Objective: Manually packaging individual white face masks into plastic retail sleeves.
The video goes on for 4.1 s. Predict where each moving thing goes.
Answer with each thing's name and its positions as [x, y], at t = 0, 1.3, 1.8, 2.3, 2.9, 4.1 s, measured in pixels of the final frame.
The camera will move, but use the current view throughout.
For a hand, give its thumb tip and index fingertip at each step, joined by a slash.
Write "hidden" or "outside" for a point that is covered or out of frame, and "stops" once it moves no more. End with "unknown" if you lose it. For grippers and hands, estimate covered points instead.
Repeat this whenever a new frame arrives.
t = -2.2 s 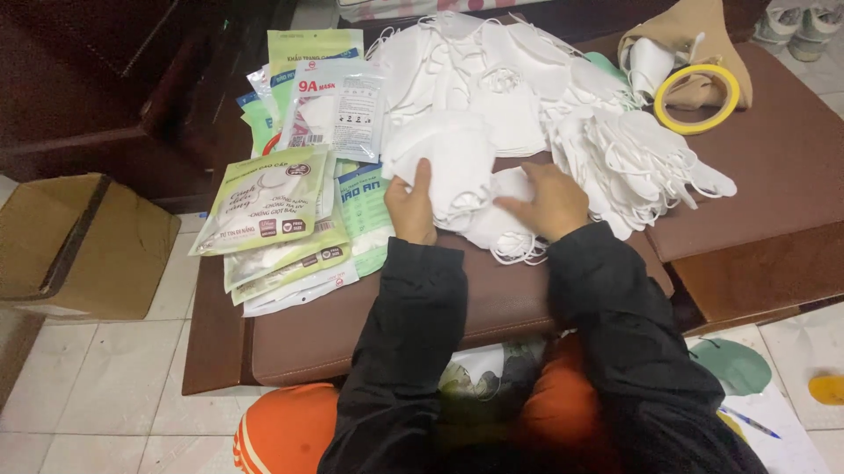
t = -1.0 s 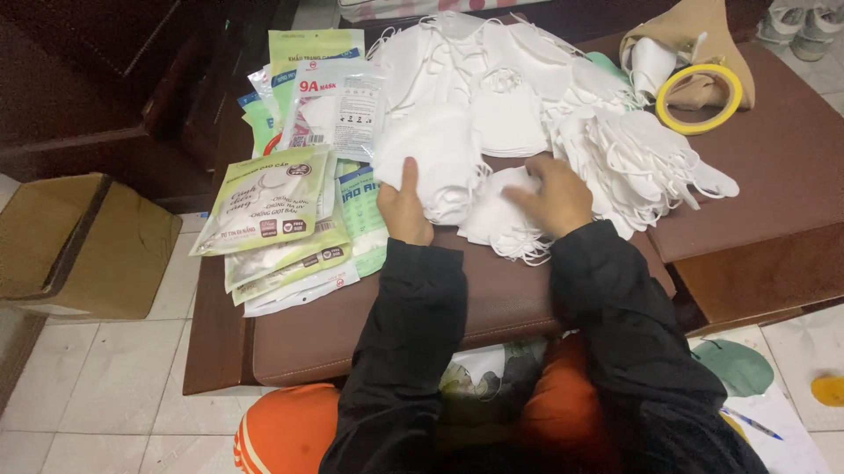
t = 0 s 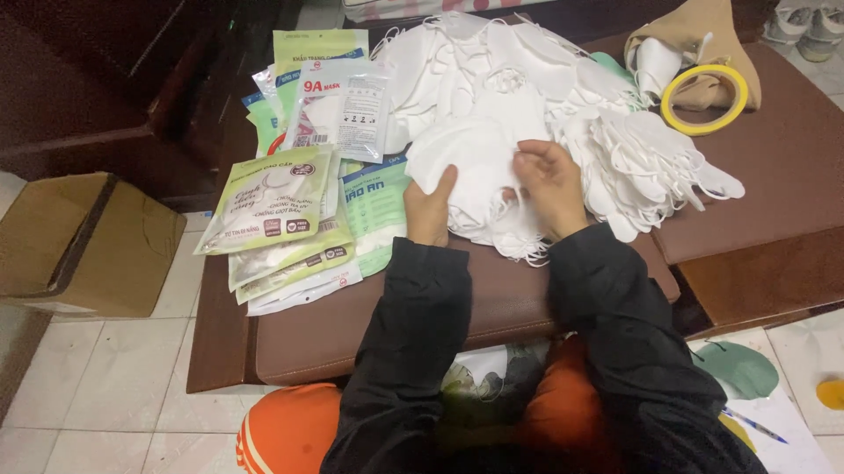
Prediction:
stack of white face masks: [464, 178] [456, 145] [462, 124] [446, 153] [489, 183] [491, 188]
small bunch of white face masks: hidden [509, 214] [511, 211] [551, 141] [511, 160] [503, 171]
left hand: [452, 164]/[435, 162] [443, 134]/[424, 142] [461, 121]/[413, 126] [436, 152]/[379, 128] [439, 145]/[458, 141] [473, 170]/[461, 136]
right hand: [517, 159]/[522, 147] [515, 141]/[524, 139] [524, 198]/[533, 179] [589, 134]/[613, 113] [541, 151]/[554, 150] [488, 181]/[523, 147]

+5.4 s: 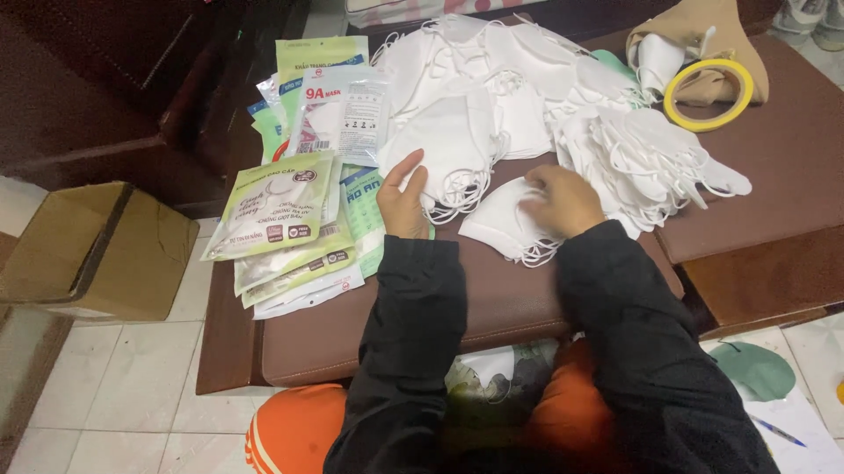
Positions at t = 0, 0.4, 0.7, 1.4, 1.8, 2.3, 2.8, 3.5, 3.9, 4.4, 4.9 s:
stack of white face masks: [442, 151] [440, 151] [447, 154] [449, 154] [441, 156] [458, 172] [475, 181] [474, 181] [473, 175] [485, 188] [490, 186]
white face mask: [505, 217] [506, 214] [521, 157] hidden hidden hidden hidden hidden hidden hidden hidden
small bunch of white face masks: hidden hidden [513, 232] [499, 222] [527, 190] [563, 161] [509, 165] [531, 165] [571, 147] [512, 171] [496, 176]
left hand: [422, 168]/[413, 154] [419, 168]/[412, 154] [433, 163]/[431, 151] [426, 166]/[397, 140] [422, 166]/[417, 150] [441, 172]/[441, 159] [467, 170]/[460, 169] [454, 169]/[458, 179] [451, 172]/[451, 175] [461, 173]/[461, 180] [474, 172]/[463, 165]
right hand: [531, 205]/[530, 181] [533, 197]/[529, 178] [552, 158]/[551, 138] [513, 220]/[524, 180] [548, 175]/[557, 150] [605, 149]/[614, 146] [544, 148]/[555, 143] [557, 147]/[569, 139] [594, 138]/[608, 127] [536, 158]/[546, 150] [524, 154]/[528, 151]

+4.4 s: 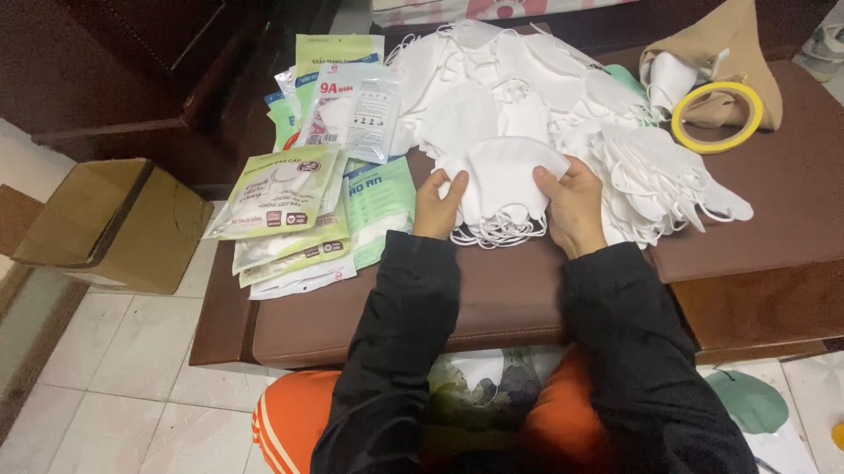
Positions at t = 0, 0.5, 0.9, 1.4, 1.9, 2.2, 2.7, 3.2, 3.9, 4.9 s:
stack of white face masks: [485, 191] [490, 190] [453, 132] [448, 137] [465, 141] [465, 141] [473, 153] [440, 153] [447, 160] [455, 164]
white face mask: hidden hidden [528, 128] [513, 153] [508, 209] [513, 203] [490, 146] hidden hidden hidden
small bunch of white face masks: hidden hidden hidden hidden hidden hidden [512, 222] [507, 213] [540, 192] [501, 173]
left hand: [463, 174]/[463, 181] [475, 174]/[466, 167] [417, 138]/[422, 131] [409, 139]/[407, 133] [437, 137]/[429, 133] [437, 137]/[430, 134] [449, 140]/[452, 135] [421, 148]/[354, 132] [432, 150]/[378, 119] [463, 162]/[413, 117]
right hand: [538, 166]/[548, 159] [526, 160]/[531, 158] [517, 173]/[521, 165] [513, 155]/[527, 150] [512, 193]/[538, 167] [540, 184]/[551, 171] [538, 141]/[543, 143] [509, 198]/[532, 169] [569, 169]/[581, 164] [515, 184]/[530, 170]

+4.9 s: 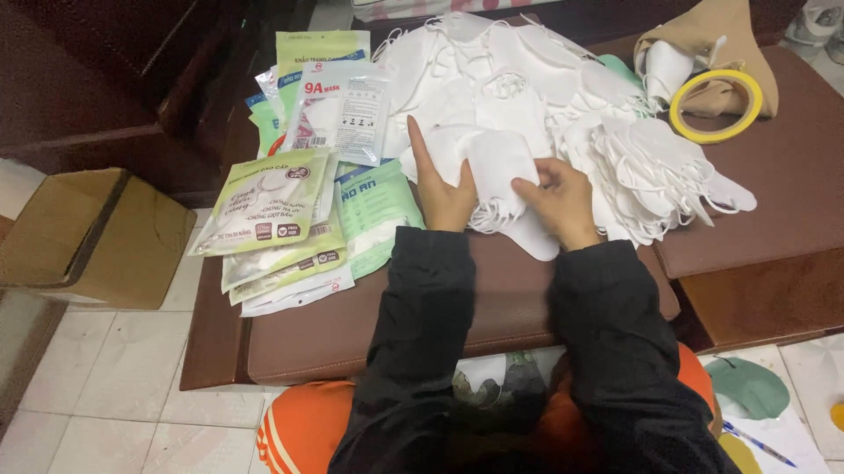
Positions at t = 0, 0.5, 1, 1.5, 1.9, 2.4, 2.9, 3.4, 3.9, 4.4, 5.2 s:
stack of white face masks: [455, 165] [469, 169] [474, 169] [471, 169] [462, 164] [480, 173] [450, 148] [442, 152] [456, 166] [487, 160] [487, 159]
small bunch of white face masks: [501, 171] [495, 161] [496, 164] [503, 169] [539, 145] [504, 160] hidden hidden hidden hidden hidden
white face mask: [527, 237] [527, 237] [527, 237] [527, 237] [527, 237] [527, 237] [508, 217] [525, 161] [489, 172] [498, 167] [498, 165]
left hand: [463, 162]/[410, 117] [457, 160]/[457, 137] [453, 156]/[446, 129] [469, 160]/[456, 134] [448, 156]/[444, 136] [482, 165]/[467, 152] [428, 152]/[423, 137] [425, 141]/[423, 142] [463, 157]/[457, 151] [470, 154]/[462, 147] [474, 156]/[463, 149]
right hand: [517, 181]/[531, 167] [516, 171]/[538, 155] [555, 153]/[557, 151] [501, 180]/[546, 149] [548, 153]/[572, 131] [511, 163]/[547, 134] [512, 200]/[530, 168] [563, 137]/[582, 120] [509, 155]/[543, 139] [617, 132]/[630, 107] [640, 146]/[638, 150]

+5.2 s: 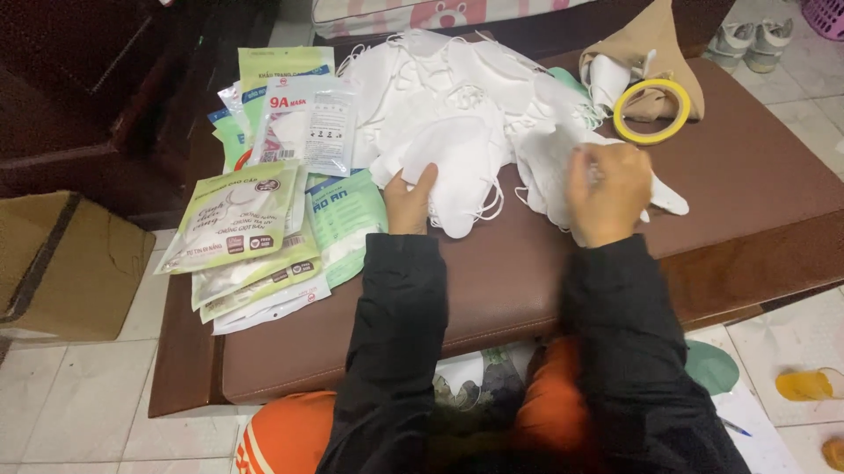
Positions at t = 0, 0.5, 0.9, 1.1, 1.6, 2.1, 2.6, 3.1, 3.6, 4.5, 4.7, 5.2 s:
white face mask: [561, 165] [471, 165] hidden hidden hidden hidden hidden hidden hidden hidden hidden hidden
white face mask: hidden hidden [581, 172] [591, 171] [468, 166] [462, 176] hidden hidden hidden hidden hidden hidden
white face mask: hidden hidden hidden hidden hidden [633, 179] [626, 181] [536, 157] [461, 180] hidden hidden hidden
white face mask: hidden hidden hidden hidden hidden hidden hidden hidden [590, 173] [466, 158] [463, 160] [456, 184]
left hand: [433, 166]/[422, 159] [435, 157]/[434, 158] [429, 163]/[417, 159] [430, 163]/[417, 158] [440, 163]/[431, 161] [432, 167]/[423, 163] [421, 164]/[411, 159] [434, 165]/[425, 162] [430, 166]/[419, 161] [435, 163]/[432, 152] [451, 171]/[438, 156] [431, 173]/[435, 155]
right hand: [583, 152]/[581, 155] [458, 203]/[454, 196] [584, 158]/[592, 145] [599, 171]/[609, 162] [477, 181]/[474, 177] [473, 197]/[471, 189] [606, 182]/[623, 166] [536, 152]/[527, 152] [495, 169]/[490, 156] [479, 184]/[472, 171] [448, 206]/[444, 191] [592, 178]/[593, 169]

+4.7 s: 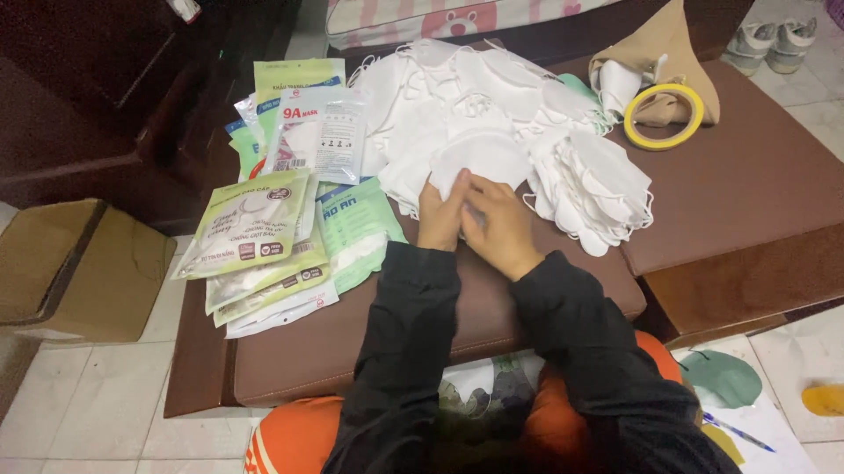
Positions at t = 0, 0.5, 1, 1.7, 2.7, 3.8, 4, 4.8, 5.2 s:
stack of white face masks: [455, 178] [453, 183] [451, 182] [461, 188] stops
white face mask: [477, 163] [470, 187] hidden hidden hidden hidden hidden hidden hidden
white face mask: hidden [598, 174] [480, 173] [482, 191] hidden hidden hidden hidden hidden
white face mask: hidden hidden hidden [602, 176] [495, 194] [484, 194] [484, 193] hidden hidden
white face mask: hidden hidden hidden hidden [587, 187] [581, 189] [582, 180] [489, 191] hidden
left hand: [466, 174]/[453, 159] [445, 176]/[449, 158] [446, 163]/[451, 157] [455, 179]/[458, 164] [470, 183]/[456, 168] [464, 177]/[463, 170] [463, 179]/[459, 163] [457, 180]/[449, 176] [458, 185]/[426, 137]
right hand: [462, 209]/[459, 195] [609, 181]/[611, 172] [486, 211]/[481, 191] [608, 192]/[619, 174] [464, 238]/[476, 234] [563, 223]/[596, 169] [596, 198]/[592, 184] [586, 195]/[557, 170] [618, 191]/[619, 181]

